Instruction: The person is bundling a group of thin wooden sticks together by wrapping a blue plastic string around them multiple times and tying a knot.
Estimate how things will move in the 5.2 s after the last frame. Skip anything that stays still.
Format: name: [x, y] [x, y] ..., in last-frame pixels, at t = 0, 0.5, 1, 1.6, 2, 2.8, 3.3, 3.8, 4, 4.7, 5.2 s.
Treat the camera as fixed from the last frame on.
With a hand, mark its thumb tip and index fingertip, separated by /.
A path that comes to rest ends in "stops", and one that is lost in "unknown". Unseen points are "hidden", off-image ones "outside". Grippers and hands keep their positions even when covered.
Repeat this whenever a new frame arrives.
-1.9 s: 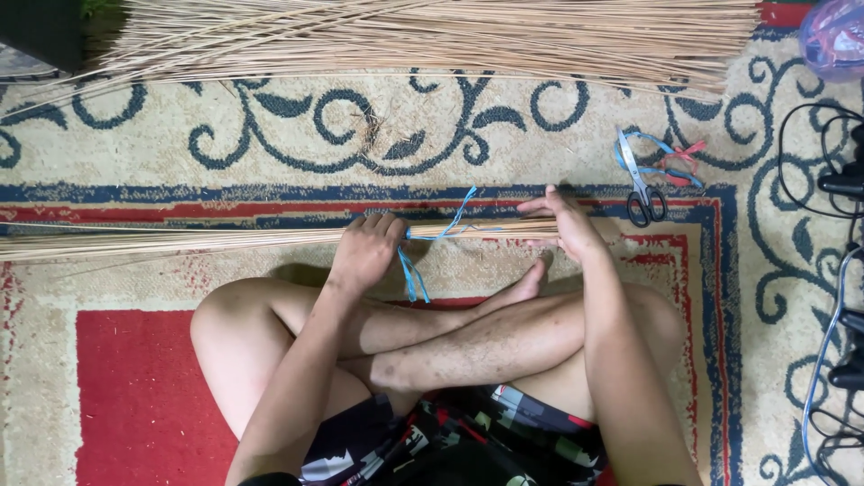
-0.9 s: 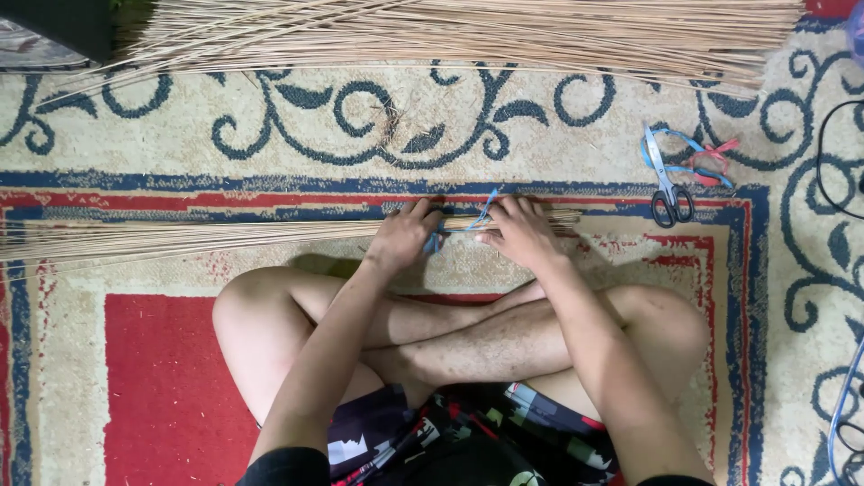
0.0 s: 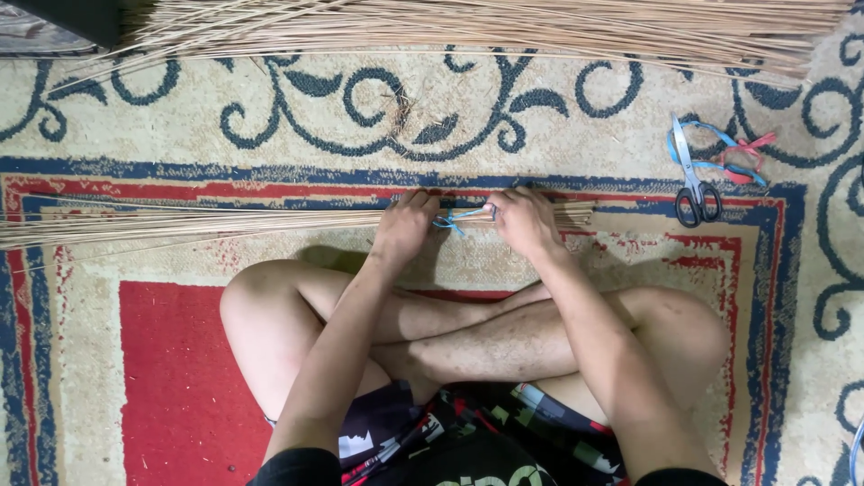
blue plastic string: [456, 217] [455, 216] [458, 214] [445, 203] [454, 198] [453, 200] [456, 205] [453, 202] [449, 197] [452, 200] [449, 204]
left hand: [433, 226]/[434, 214] [422, 220]/[424, 215] [436, 219]/[428, 215] [434, 197]/[447, 216] [439, 209]/[447, 224] [436, 210]/[446, 226] [441, 209]/[451, 227] [443, 212]/[453, 230] [437, 210]/[449, 229] [421, 204]/[436, 216] [421, 201]/[432, 220]
right hand: [494, 213]/[492, 208] [499, 216]/[494, 220] [483, 217]/[494, 216] [462, 161]/[464, 175] [460, 145]/[456, 160] [454, 149]/[454, 168] [503, 164]/[516, 187] [458, 164]/[449, 175] [459, 157]/[449, 171] [471, 144]/[457, 154] [463, 148]/[454, 158]

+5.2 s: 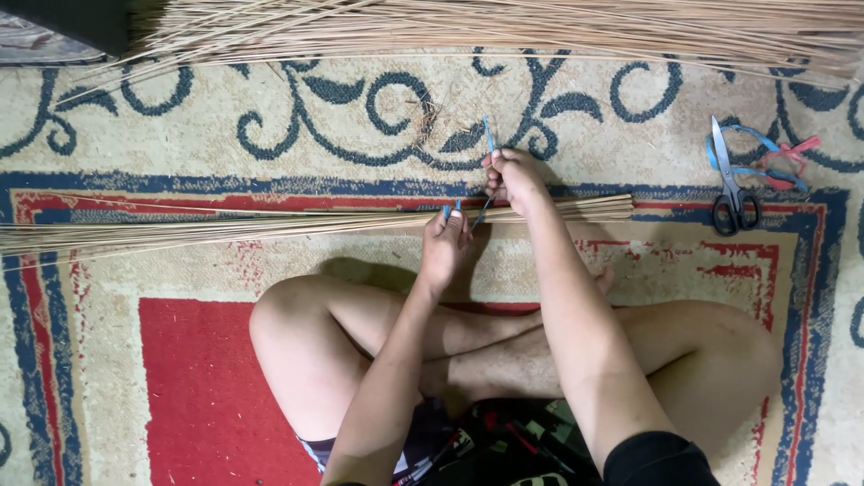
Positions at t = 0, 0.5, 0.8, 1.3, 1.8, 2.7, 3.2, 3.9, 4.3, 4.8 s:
small bundle of thin wooden sticks: [325, 221] [326, 221] [324, 216] [313, 222] [310, 221] [309, 255] [297, 256] [303, 259] [305, 256] [308, 253]
blue plastic string: [483, 211] [481, 212] [479, 213] [476, 217] [482, 216] [470, 240] stops
left hand: [456, 210]/[469, 229] [449, 215]/[463, 233] [442, 215]/[454, 232] [401, 213]/[444, 233] [468, 239]/[467, 210] [467, 246]/[467, 231] [451, 236]/[459, 221] [443, 229]/[448, 223] [444, 231]/[447, 220] [454, 248]/[452, 230]
right hand: [495, 150]/[485, 161] [495, 147]/[482, 160] [501, 146]/[486, 158] [497, 160]/[499, 150] [562, 236]/[568, 209] [571, 231]/[577, 213] [532, 254]/[500, 240] [481, 264]/[478, 259] [507, 274]/[477, 270] [605, 221]/[593, 211]

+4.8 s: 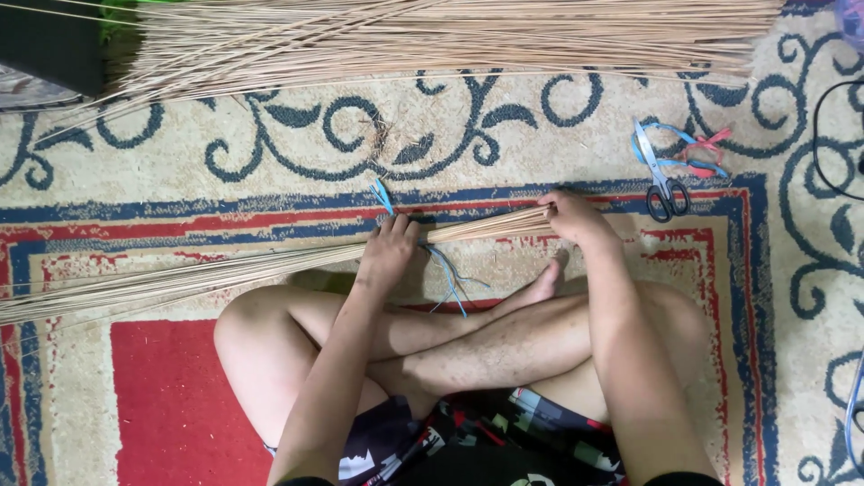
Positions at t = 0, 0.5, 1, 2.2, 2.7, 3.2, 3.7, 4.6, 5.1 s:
right hand: [547, 217]/[538, 209] [544, 212]/[544, 212] [564, 197]/[554, 203] [498, 187]/[503, 215] [470, 227]/[473, 226] [496, 184]/[490, 189] [538, 171]/[532, 140] [454, 232]/[450, 232] [474, 187]/[468, 222]

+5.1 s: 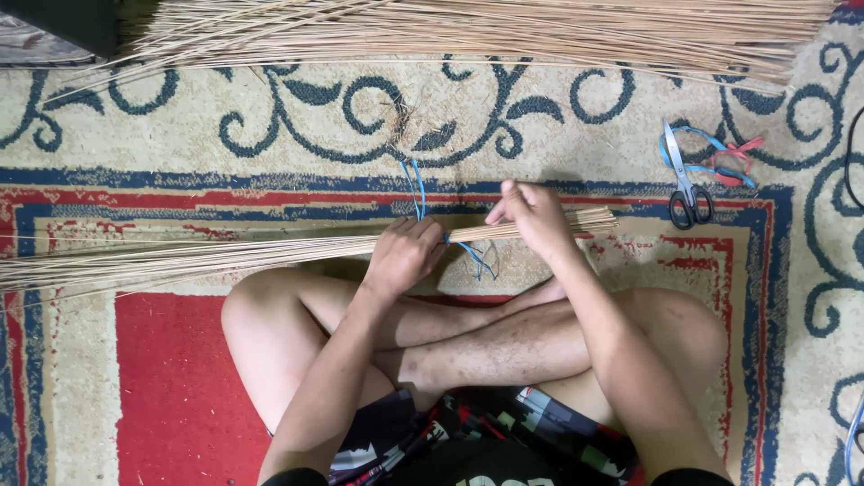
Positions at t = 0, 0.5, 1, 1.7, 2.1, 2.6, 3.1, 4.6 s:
blue plastic string: [445, 239] [448, 237] [450, 237] [451, 237] [455, 237] [415, 212] [412, 215] [445, 233]
right hand: [502, 183]/[492, 218] [472, 221]/[473, 227] [490, 190]/[487, 217] [488, 200]/[486, 213] [612, 152]/[588, 180] [640, 175]/[629, 162] [623, 211]/[612, 193] [614, 210]/[613, 212]

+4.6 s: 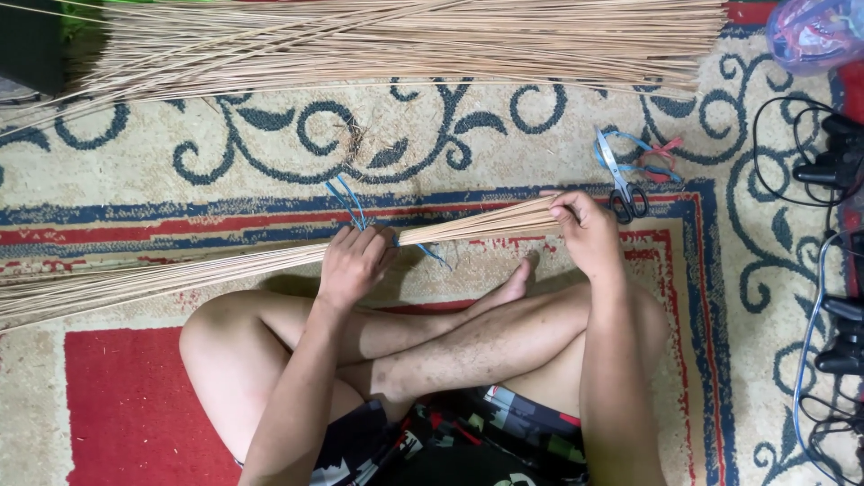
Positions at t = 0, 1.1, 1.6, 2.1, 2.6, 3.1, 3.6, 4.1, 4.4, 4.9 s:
blue plastic string: [398, 240] [404, 247] [403, 251] [405, 246] [414, 251] [410, 254] [407, 238] [407, 258] [407, 254] [409, 245]
right hand: [552, 207]/[551, 209] [594, 173]/[521, 170] [611, 173]/[544, 161] [566, 170]/[557, 164] [452, 267]/[429, 261] [431, 267]/[432, 266] [413, 250]/[413, 250] [413, 271]/[412, 271] [416, 267]/[415, 265] [417, 253]/[417, 254]

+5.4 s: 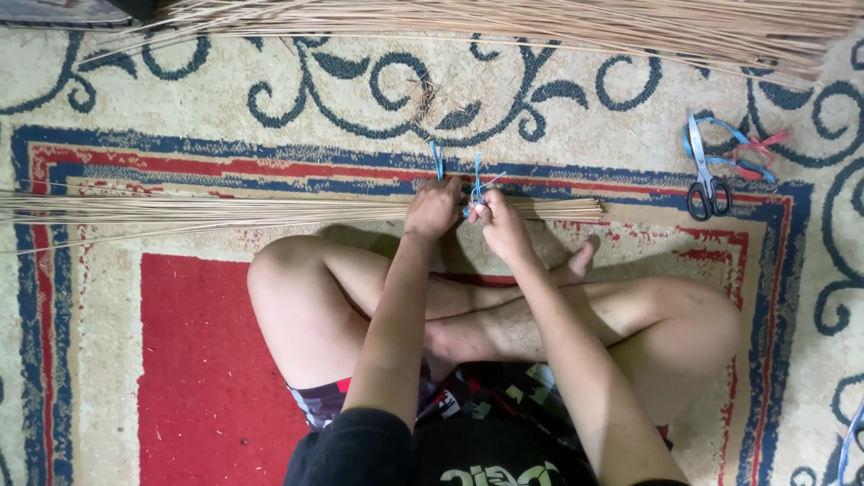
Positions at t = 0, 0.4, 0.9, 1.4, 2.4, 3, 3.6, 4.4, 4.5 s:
blue plastic string: [471, 204] [473, 183] [474, 196] [467, 179] [457, 200] [454, 196] [460, 187] [475, 199] [479, 197]
left hand: [458, 201]/[456, 196] [455, 204]/[448, 198] [464, 202]/[467, 205] [472, 210]/[474, 207] [452, 193]/[456, 196] [435, 200]/[442, 174] [451, 206]/[447, 206] [464, 208]/[467, 207] [466, 209]/[469, 209]
right hand: [478, 206]/[477, 209] [476, 190]/[478, 194] [475, 187]/[477, 191] [467, 188]/[480, 180] [466, 214]/[468, 212] [469, 211]/[474, 210] [474, 211]/[476, 208] [472, 205]/[478, 207] [475, 202]/[481, 204]

